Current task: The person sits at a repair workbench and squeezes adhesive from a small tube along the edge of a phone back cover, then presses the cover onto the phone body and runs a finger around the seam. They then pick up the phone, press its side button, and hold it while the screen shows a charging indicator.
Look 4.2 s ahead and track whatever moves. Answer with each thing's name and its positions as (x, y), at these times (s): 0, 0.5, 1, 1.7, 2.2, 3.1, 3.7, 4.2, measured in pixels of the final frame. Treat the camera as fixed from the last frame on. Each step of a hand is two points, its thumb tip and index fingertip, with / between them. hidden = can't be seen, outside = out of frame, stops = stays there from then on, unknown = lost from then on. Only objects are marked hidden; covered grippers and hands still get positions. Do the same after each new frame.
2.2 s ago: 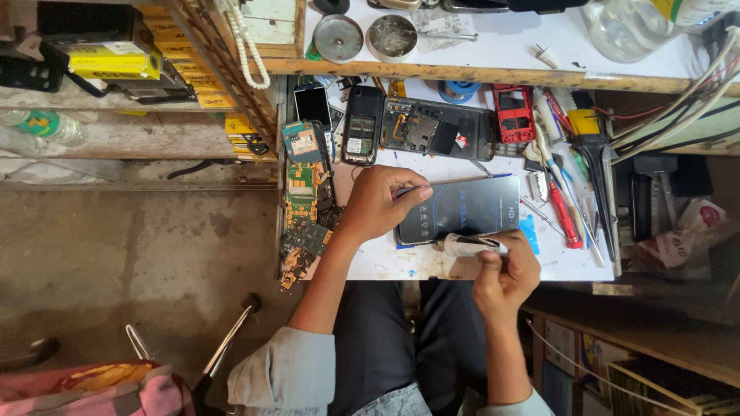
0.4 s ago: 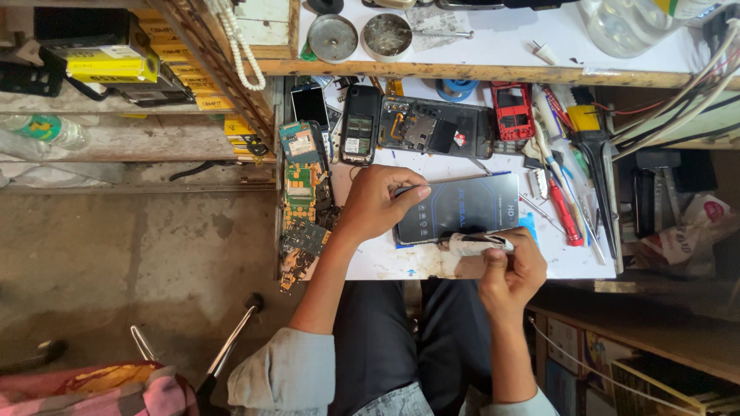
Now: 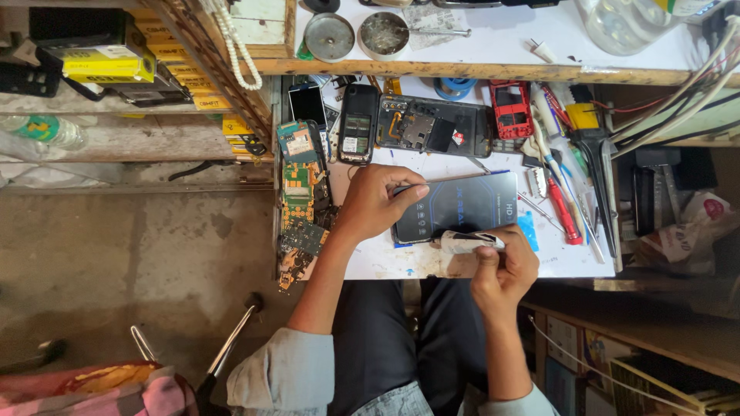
small white adhesive tube: (471, 242) (466, 242) (476, 242) (488, 241) (484, 242) (475, 242) (483, 241) (485, 240)
right hand: (481, 236)/(482, 241) (478, 237)/(479, 240) (488, 238)/(489, 241) (503, 239)/(502, 242) (498, 236)/(497, 243) (487, 236)/(489, 241) (496, 239)/(497, 241) (499, 237)/(497, 243)

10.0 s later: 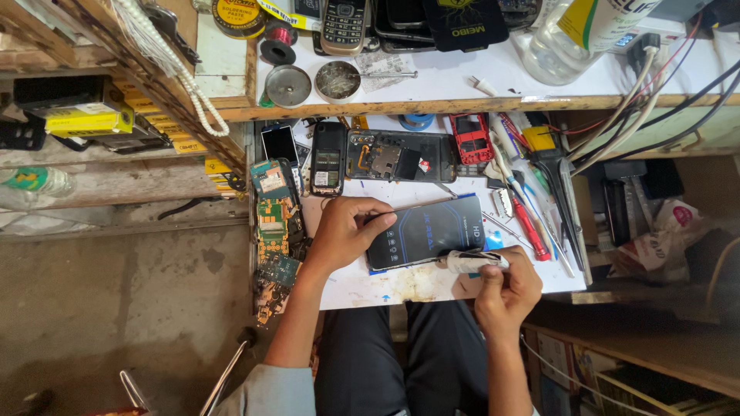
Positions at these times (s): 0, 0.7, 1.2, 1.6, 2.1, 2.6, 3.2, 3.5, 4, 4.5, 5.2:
small white adhesive tube: (475, 262) (476, 263) (465, 264) (480, 262) (473, 263) (469, 264) (482, 262) (481, 263) (492, 262) stops
right hand: (486, 255)/(487, 260) (488, 256)/(489, 262) (476, 258)/(477, 261) (493, 257)/(492, 262) (483, 258)/(484, 262) (479, 258)/(481, 262) (494, 255)/(495, 258) (493, 257)/(493, 261) (507, 255)/(504, 260) stops

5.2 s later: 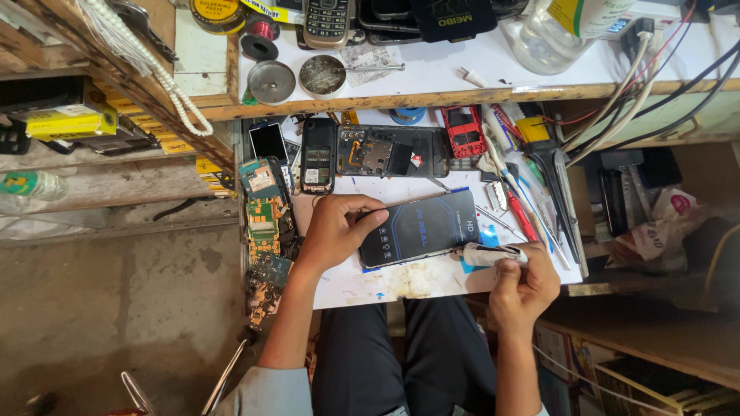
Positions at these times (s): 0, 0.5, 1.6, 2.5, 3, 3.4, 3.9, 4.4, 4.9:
small white adhesive tube: (494, 255) (496, 255) (487, 257) (490, 257) (497, 256) (497, 255) (479, 258) (509, 255) (503, 254)
right hand: (509, 249)/(506, 255) (511, 249)/(507, 255) (502, 253)/(503, 253) (505, 252)/(503, 255) (512, 248)/(509, 254) (512, 248)/(508, 255) (493, 251)/(493, 253) (525, 248)/(521, 256) (517, 247)/(515, 254)

